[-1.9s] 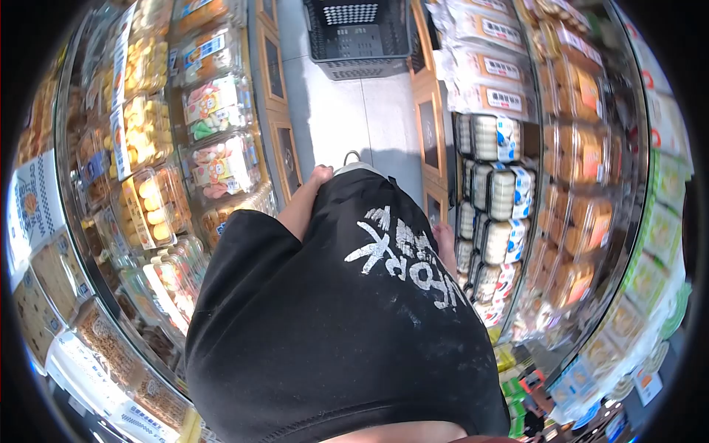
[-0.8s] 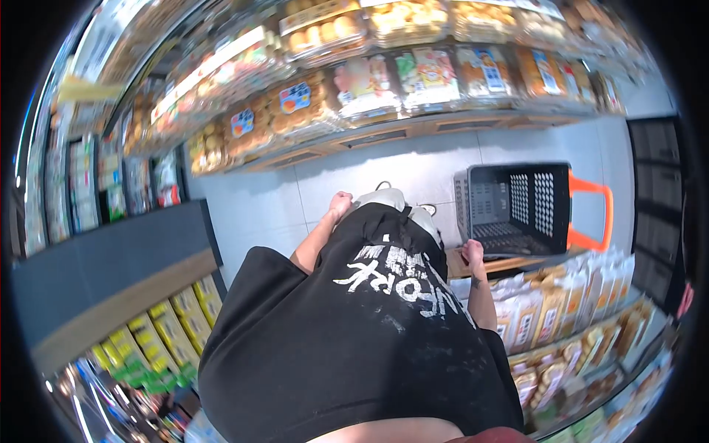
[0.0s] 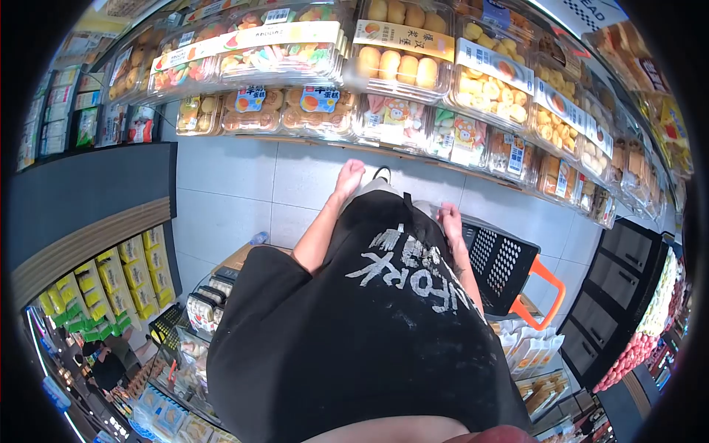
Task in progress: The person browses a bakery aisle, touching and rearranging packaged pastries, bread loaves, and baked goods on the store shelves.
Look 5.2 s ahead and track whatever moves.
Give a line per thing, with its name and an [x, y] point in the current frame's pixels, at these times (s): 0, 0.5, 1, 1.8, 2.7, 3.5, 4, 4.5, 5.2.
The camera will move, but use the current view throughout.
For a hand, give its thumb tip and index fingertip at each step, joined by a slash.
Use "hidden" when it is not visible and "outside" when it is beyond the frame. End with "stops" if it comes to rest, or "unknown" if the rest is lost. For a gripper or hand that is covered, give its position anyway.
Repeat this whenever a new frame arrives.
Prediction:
left hand: [362, 169]/[361, 165] [381, 97]/[359, 75] [382, 107]/[355, 80] [396, 103]/[371, 86] [464, 144]/[446, 105] [465, 144]/[449, 103] [395, 135]/[399, 130] [249, 108]/[230, 99] [251, 94]/[240, 81]
right hand: [442, 207]/[441, 205] [423, 130]/[445, 100] [422, 129]/[436, 97] [434, 131]/[444, 98] [498, 145]/[517, 126] [495, 142]/[512, 119] [438, 160]/[431, 144] [340, 108]/[347, 63] [308, 81]/[339, 56]

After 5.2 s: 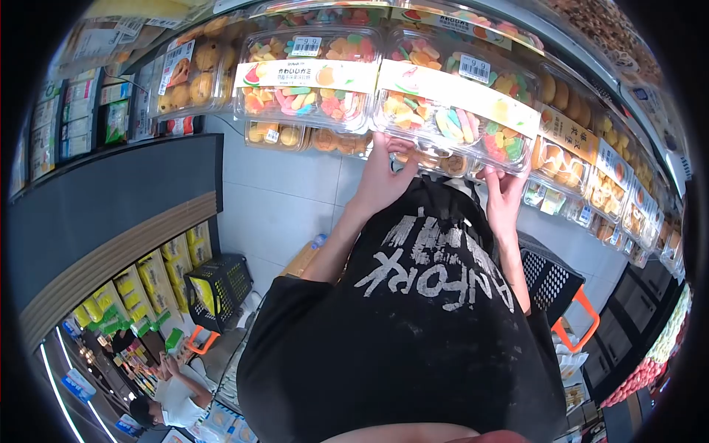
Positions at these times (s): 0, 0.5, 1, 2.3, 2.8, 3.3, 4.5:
left hand: [417, 159]/[397, 133] [409, 160]/[390, 128] [397, 158]/[382, 131] [301, 123]/[312, 116] [302, 114]/[313, 107] [301, 116]/[312, 107] [378, 190]/[371, 194]
right hand: [490, 168]/[523, 146] [501, 163]/[511, 147] [495, 176]/[510, 171] [356, 178]/[354, 147] [342, 164]/[350, 125] [348, 161]/[351, 129] [268, 277]/[296, 260]

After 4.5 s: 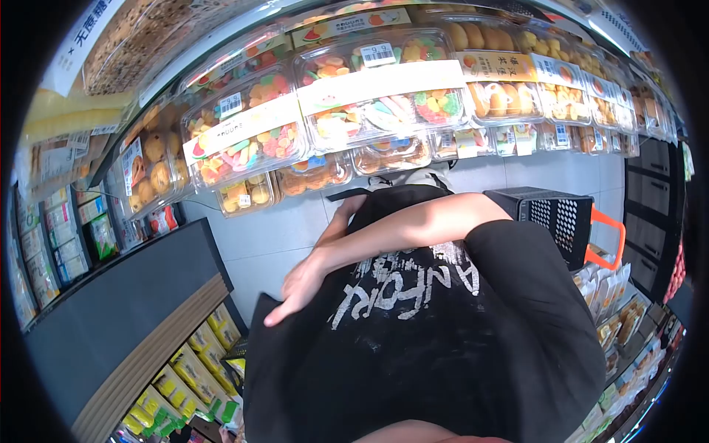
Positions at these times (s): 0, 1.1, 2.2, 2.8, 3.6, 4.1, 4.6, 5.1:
left hand: [361, 210]/[357, 216] [381, 209]/[374, 208] [436, 233]/[429, 228] [467, 188]/[463, 183] [467, 177]/[461, 174] [481, 144]/[467, 133] [485, 130]/[471, 117] [487, 134]/[479, 125]
right hand: [277, 323]/[302, 300] [285, 405]/[287, 398] [467, 427]/[432, 398] [523, 357]/[477, 339] [518, 297]/[497, 286] [531, 162]/[533, 131] [523, 152]/[528, 118] [549, 150]/[546, 129]

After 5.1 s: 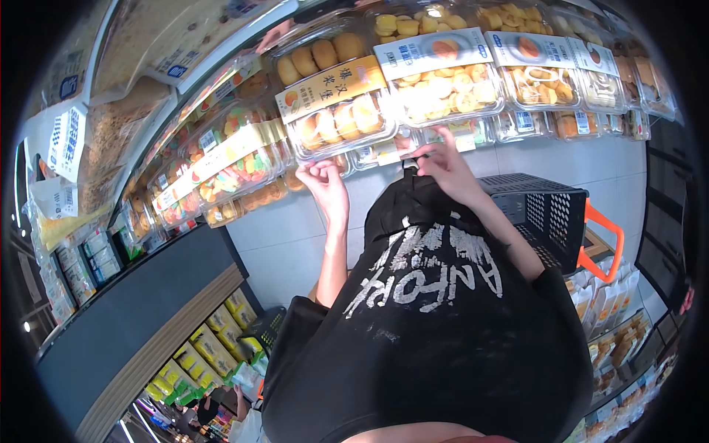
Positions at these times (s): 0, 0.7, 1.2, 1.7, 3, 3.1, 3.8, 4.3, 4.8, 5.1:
left hand: [333, 163]/[322, 157] [512, 155]/[500, 106] [519, 146]/[503, 99] [519, 148]/[502, 98] [515, 124]/[491, 95] [518, 119]/[508, 102] [515, 125]/[504, 103] [519, 147]/[498, 104] [516, 150]/[501, 103] [518, 153]/[500, 105]
right hand: [422, 162]/[429, 132] [558, 124]/[565, 111] [549, 120]/[561, 97] [547, 115]/[561, 99] [550, 116]/[549, 101] [547, 114]/[546, 100] [539, 107]/[539, 97] [552, 117]/[566, 100] [550, 115]/[562, 95] [550, 119]/[560, 98]

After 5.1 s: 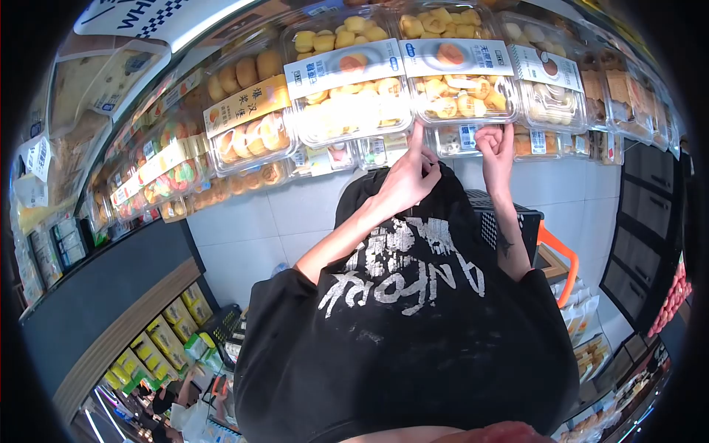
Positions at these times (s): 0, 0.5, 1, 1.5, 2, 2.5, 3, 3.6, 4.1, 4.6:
left hand: [434, 172]/[415, 121] [465, 185]/[472, 156] [512, 185]/[513, 156] [529, 143]/[531, 131] [530, 155]/[528, 135] [469, 178]/[474, 154] [434, 191]/[447, 161] [384, 208]/[398, 195] [368, 248]/[389, 236] [373, 278]/[394, 278]
right hand: [481, 136]/[498, 113] [529, 139]/[549, 128] [543, 145]/[548, 129] [553, 142]/[548, 126] [546, 143]/[544, 127] [454, 152]/[457, 142] [425, 165]/[410, 164] [378, 187]/[367, 186] [361, 225]/[365, 218] [385, 269]/[379, 258]

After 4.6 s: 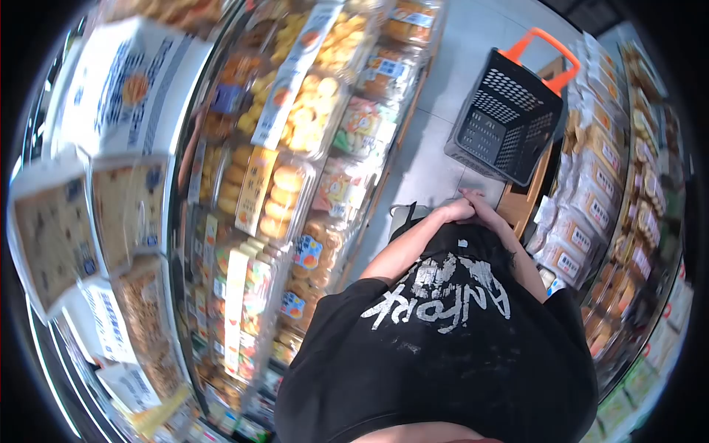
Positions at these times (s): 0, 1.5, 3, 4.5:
left hand: [472, 211]/[484, 194] [622, 236]/[630, 231] [613, 265]/[623, 269] [653, 173]/[651, 170]
right hand: [466, 190]/[457, 194] [618, 277]/[622, 281] [604, 292]/[600, 301] [647, 190]/[647, 206]

